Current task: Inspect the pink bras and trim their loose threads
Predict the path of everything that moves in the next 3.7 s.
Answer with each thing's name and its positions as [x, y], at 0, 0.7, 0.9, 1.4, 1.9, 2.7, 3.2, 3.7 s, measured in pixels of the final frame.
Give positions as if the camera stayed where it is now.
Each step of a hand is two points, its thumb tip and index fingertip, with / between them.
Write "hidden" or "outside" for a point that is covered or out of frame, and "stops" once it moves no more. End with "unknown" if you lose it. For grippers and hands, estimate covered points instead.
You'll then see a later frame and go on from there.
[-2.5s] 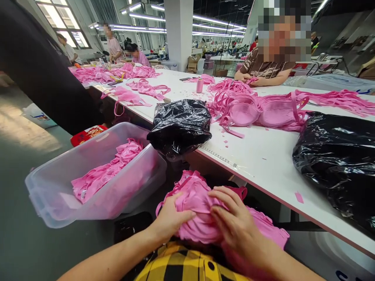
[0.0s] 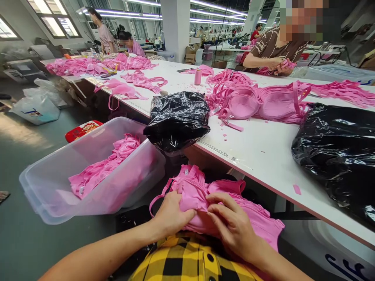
pink bra: [201, 208] [205, 214] [205, 210] [208, 213] [203, 211] [203, 219] [203, 214] [196, 211]
left hand: [193, 211]/[188, 215] [194, 214]/[187, 218] [191, 211]/[186, 215] [192, 221]/[194, 209] [200, 218]/[201, 199] unknown
right hand: [215, 211]/[209, 214] [208, 202]/[215, 212] [210, 199]/[211, 208] [209, 202]/[208, 202] [208, 216]/[207, 213] [213, 225]/[216, 216] [212, 218]/[206, 210] [204, 208]/[208, 209]

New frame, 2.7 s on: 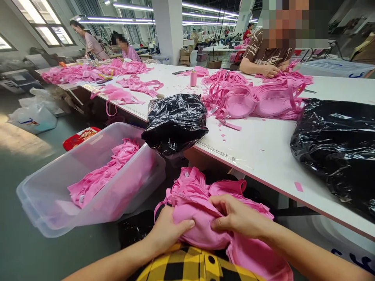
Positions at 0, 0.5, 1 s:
pink bra: [205, 222] [204, 217] [197, 214]
right hand: [215, 228]/[218, 219] [214, 220]/[208, 213] [205, 211]/[210, 212]

